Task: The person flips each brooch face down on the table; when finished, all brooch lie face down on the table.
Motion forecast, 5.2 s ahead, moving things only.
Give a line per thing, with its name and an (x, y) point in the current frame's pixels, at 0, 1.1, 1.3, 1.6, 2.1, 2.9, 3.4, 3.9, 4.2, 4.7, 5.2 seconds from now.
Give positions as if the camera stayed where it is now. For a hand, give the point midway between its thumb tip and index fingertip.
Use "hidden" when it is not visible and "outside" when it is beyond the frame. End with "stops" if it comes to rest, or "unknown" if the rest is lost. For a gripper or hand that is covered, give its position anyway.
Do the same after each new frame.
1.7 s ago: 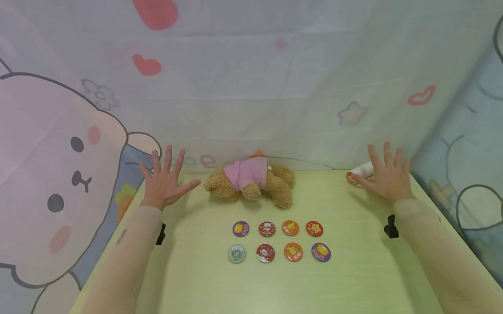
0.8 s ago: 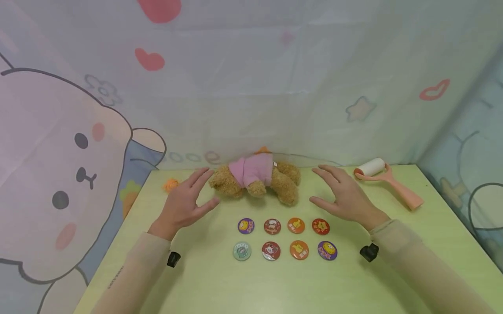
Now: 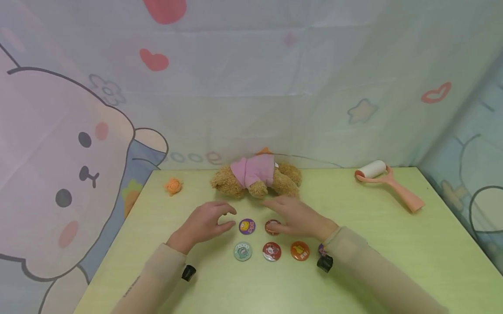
left hand: (234, 215) (251, 218) (261, 217) (273, 218) (294, 222) (304, 224) (305, 224) (308, 224) (309, 224) (310, 223) (314, 221)
right hand: (261, 210) (260, 213) (272, 212) (291, 212) (312, 219) (317, 224) stops

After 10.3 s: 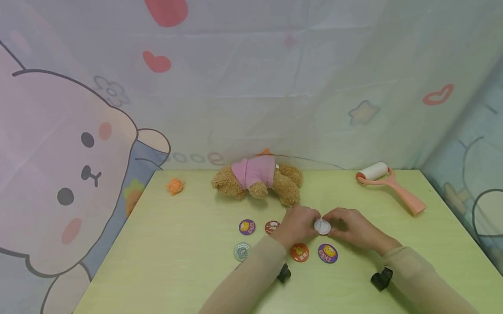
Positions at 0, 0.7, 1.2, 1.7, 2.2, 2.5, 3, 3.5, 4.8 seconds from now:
left hand: (314, 223) (313, 222) (311, 220) (300, 210) (291, 214) (289, 218) (287, 220) (287, 222) (290, 224)
right hand: (318, 223) (318, 224) (318, 224) (316, 221) (305, 219) (299, 219) (295, 221) stops

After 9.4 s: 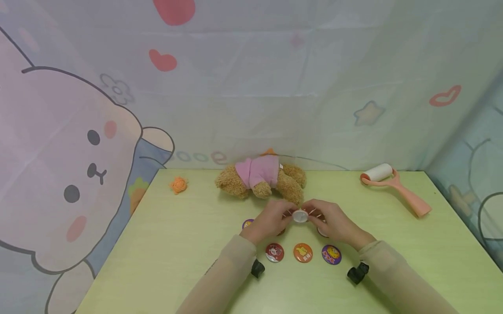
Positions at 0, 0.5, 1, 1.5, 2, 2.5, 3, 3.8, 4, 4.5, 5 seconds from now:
orange brooch with yellow figure: (300, 215) (301, 215) (300, 216) (300, 218) (301, 220) (301, 225) stops
left hand: (293, 211) (293, 207) (292, 211) (294, 214) (296, 217) (295, 220) (293, 223) (293, 223) (293, 223) (291, 219) (280, 221)
right hand: (299, 210) (299, 210) (297, 213) (297, 215) (298, 215) (297, 217) (298, 219) (298, 220) (298, 220) (297, 220) (292, 218)

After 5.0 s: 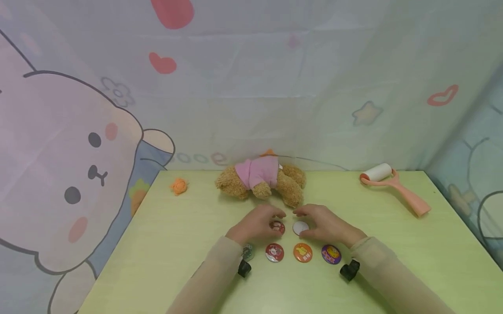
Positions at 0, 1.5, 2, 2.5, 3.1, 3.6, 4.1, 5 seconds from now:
left hand: (280, 221) (268, 222) stops
right hand: (292, 219) (278, 226) (276, 226) (276, 226) (274, 224) (274, 222) stops

